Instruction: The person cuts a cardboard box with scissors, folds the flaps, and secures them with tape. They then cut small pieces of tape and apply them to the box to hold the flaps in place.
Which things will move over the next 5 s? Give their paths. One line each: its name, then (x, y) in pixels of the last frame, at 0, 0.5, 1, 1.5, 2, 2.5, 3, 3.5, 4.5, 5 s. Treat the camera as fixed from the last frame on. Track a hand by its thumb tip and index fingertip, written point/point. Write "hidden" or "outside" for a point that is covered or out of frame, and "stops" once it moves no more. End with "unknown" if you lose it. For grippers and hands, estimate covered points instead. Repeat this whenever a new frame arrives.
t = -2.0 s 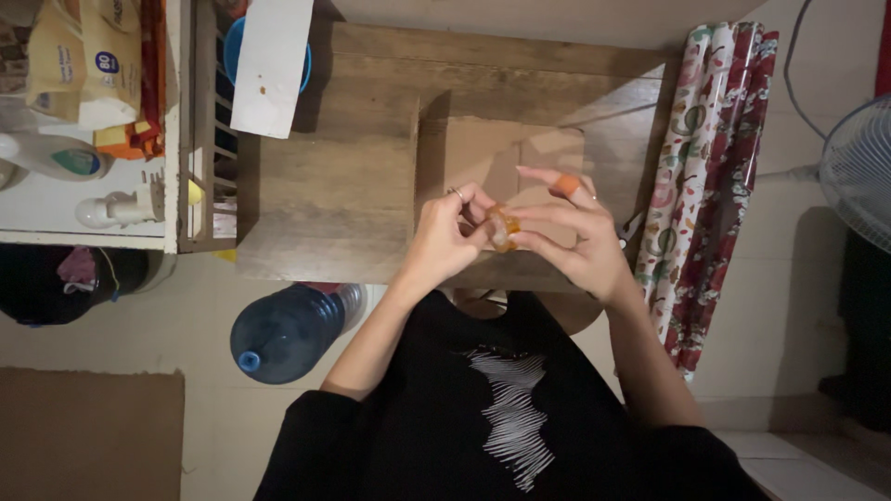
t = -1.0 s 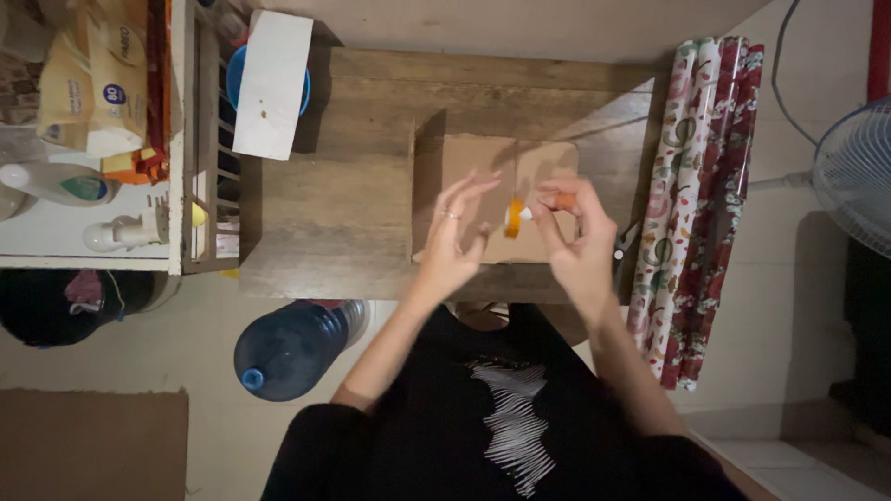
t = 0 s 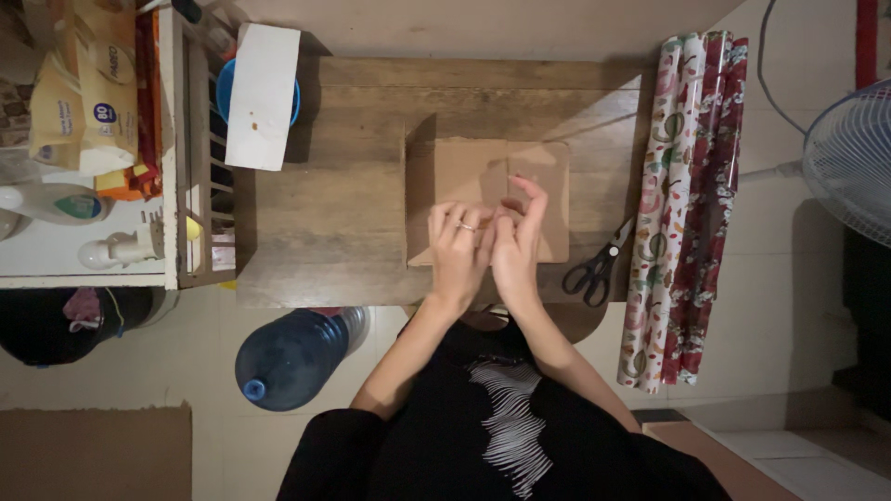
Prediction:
small orange tape roll: (496, 223) (492, 223) (488, 223) (494, 224) (506, 274) (531, 421) outside (625, 480) (434, 175) (437, 185)
black-handled scissors: (606, 259) (606, 259) (606, 259) (606, 259) (592, 288) outside outside outside (504, 167) (495, 166)
left hand: (491, 228)/(489, 213) (490, 206)/(485, 202) (477, 200)/(475, 187) (495, 205)/(495, 195) (507, 262)/(504, 247) (538, 404)/(545, 377) (543, 495)/(559, 484) (612, 461)/(644, 446) (424, 171)/(460, 132) (416, 176)/(456, 138)
right hand: (505, 213)/(516, 182) (491, 234)/(495, 197) (482, 237)/(488, 208) (528, 244)/(535, 225) (544, 308)/(570, 293) outside/(560, 476) outside outside (531, 244)/(528, 166) (520, 235)/(520, 165)

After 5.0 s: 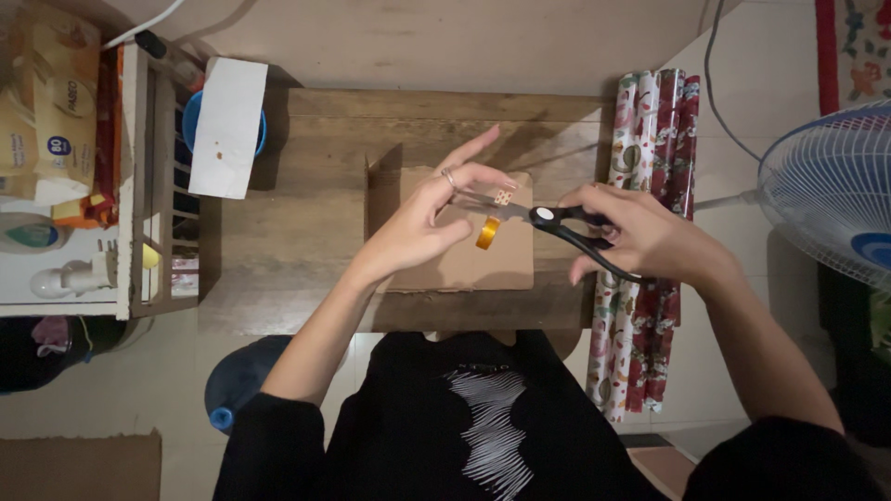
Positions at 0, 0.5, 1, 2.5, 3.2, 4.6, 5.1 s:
small orange tape roll: (487, 232) (490, 231) (451, 205) (228, 394) (242, 376) (267, 372) (258, 376)
black-handled scissors: (554, 221) (554, 220) (505, 237) (503, 227) stops
small patterned piece of tape: (501, 198) (502, 177) (450, 176) hidden hidden (224, 303) (224, 303)
left hand: (466, 223)/(508, 190) (480, 224)/(508, 172) (425, 224)/(439, 167) (237, 405)/(197, 389) (251, 386)/(215, 371) (271, 383)/(234, 372) (265, 387)/(226, 379)
right hand: (566, 281)/(561, 211) (568, 271)/(564, 210) (511, 262)/(524, 236) (269, 290)/(269, 281) (275, 290)/(272, 274) (316, 315)/(322, 312) (273, 328)/(275, 322)

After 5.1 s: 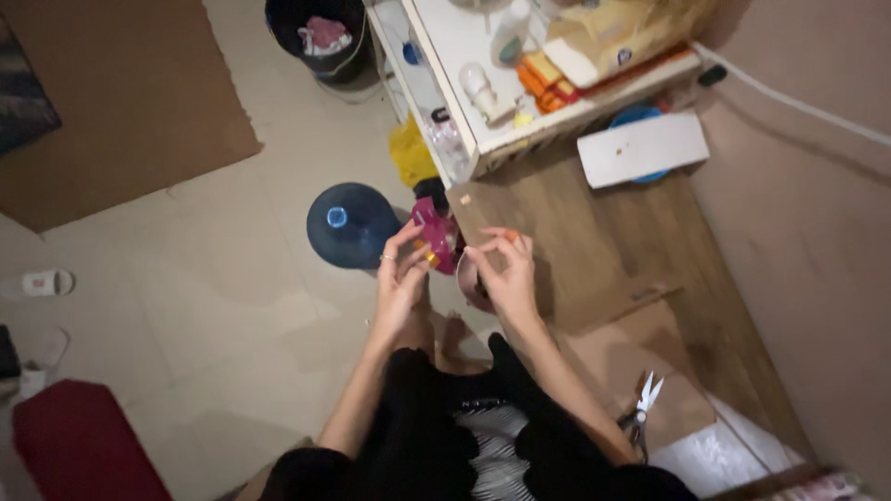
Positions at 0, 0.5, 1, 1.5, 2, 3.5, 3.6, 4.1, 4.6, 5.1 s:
small orange tape roll: (430, 257) (431, 202) (395, 188) (343, 190) (401, 142) (585, 276) (586, 289) (559, 359) (559, 365) (632, 345)
jar with yellow lid: hidden hidden outside outside (511, 16) (565, 204) stops
left hand: (422, 267)/(417, 231) (430, 215)/(422, 181) (388, 198)/(378, 169) (339, 209)/(324, 181) (394, 159)/(388, 121) (580, 249)/(595, 238) (587, 269)/(599, 247) (584, 331)/(590, 324) (586, 360)/(593, 360) (627, 359)/(657, 360)
right hand: (478, 253)/(482, 251) (514, 41)/(544, 3) outside outside (488, 41)/outside (580, 281)/(590, 247) (575, 298)/(591, 267) (569, 334)/(561, 320) (556, 357)/(551, 342) (621, 360)/(635, 347)

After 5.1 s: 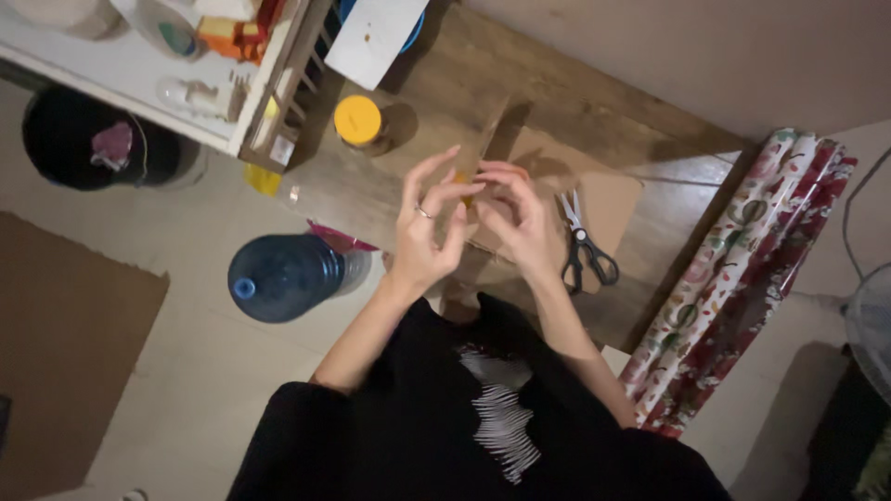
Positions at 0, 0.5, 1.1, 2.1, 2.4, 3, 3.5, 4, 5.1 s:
small orange tape roll: (464, 191) (450, 189) (460, 173) (511, 207) (521, 204) (513, 216) (511, 226) (490, 222) (368, 231)
black-handled scissors: (582, 241) (582, 241) (582, 241) (577, 243) (610, 249) (592, 234) (578, 227) (580, 230) (407, 169)
left hand: (460, 207)/(472, 186) (433, 155)/(441, 130) (465, 178)/(464, 170) (519, 197)/(536, 169) (524, 197)/(544, 170) (515, 209)/(547, 177) (517, 217)/(543, 183) (493, 219)/(507, 157) (358, 222)/(342, 166)
right hand: (480, 207)/(481, 187) (459, 189)/(466, 185) (489, 208)/(492, 188) (579, 268)/(591, 245) (595, 291)/(612, 243) (588, 287)/(600, 224) (581, 273)/(591, 219) (581, 268)/(584, 220) (392, 195)/(416, 176)

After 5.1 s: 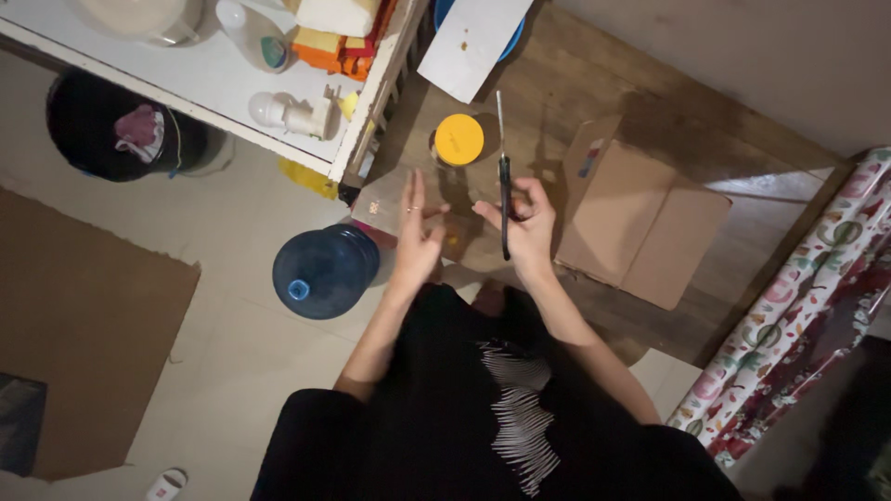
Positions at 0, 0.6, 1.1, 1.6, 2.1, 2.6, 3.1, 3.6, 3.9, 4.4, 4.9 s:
small orange tape roll: (452, 241) (436, 247) (438, 247) (458, 238) (559, 247) (580, 228) (666, 215) (621, 243) (600, 255) (620, 243) (645, 227)
black-handled scissors: (504, 181) (498, 157) (489, 157) (542, 188) (593, 209) (591, 207) (678, 216) (651, 224) (647, 225) (674, 225) (735, 251)
left hand: (440, 230)/(430, 172) (432, 223)/(424, 172) (434, 224)/(428, 177) (447, 226)/(448, 172) (566, 227)/(565, 162) (602, 209)/(617, 159) (649, 221)/(689, 176) (631, 215)/(668, 167) (617, 203)/(640, 182) (631, 237)/(637, 230) (652, 260)/(688, 221)
right hand: (482, 205)/(507, 186) (474, 170)/(498, 159) (468, 164)/(491, 163) (515, 200)/(536, 189) (558, 241)/(578, 202) (573, 225)/(573, 217) (646, 231)/(655, 224) (616, 239)/(654, 220) (612, 240)/(650, 220) (627, 244)/(647, 221) (714, 283)/(721, 242)

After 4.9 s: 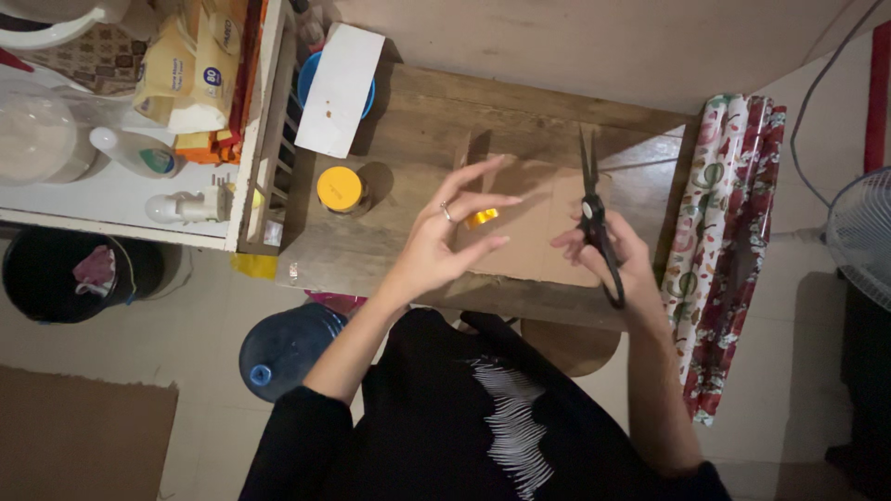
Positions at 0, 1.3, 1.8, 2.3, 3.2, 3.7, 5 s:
small orange tape roll: (483, 217) (475, 253) (470, 252) (466, 258) (374, 267) (354, 262) hidden
black-handled scissors: (593, 217) (549, 236) (548, 237) (562, 199) (405, 207) (377, 202) (376, 170)
left hand: (503, 243)/(510, 202) (479, 242)/(496, 203) (479, 246)/(494, 198) (469, 247)/(467, 188) (377, 275)/(372, 233) (355, 272)/(347, 232) (320, 271)/(294, 221)
right hand: (578, 249)/(577, 212) (568, 273)/(558, 223) (567, 274)/(557, 228) (549, 232)/(555, 186) (395, 239)/(402, 215) (365, 232)/(374, 210) (367, 198)/(383, 178)

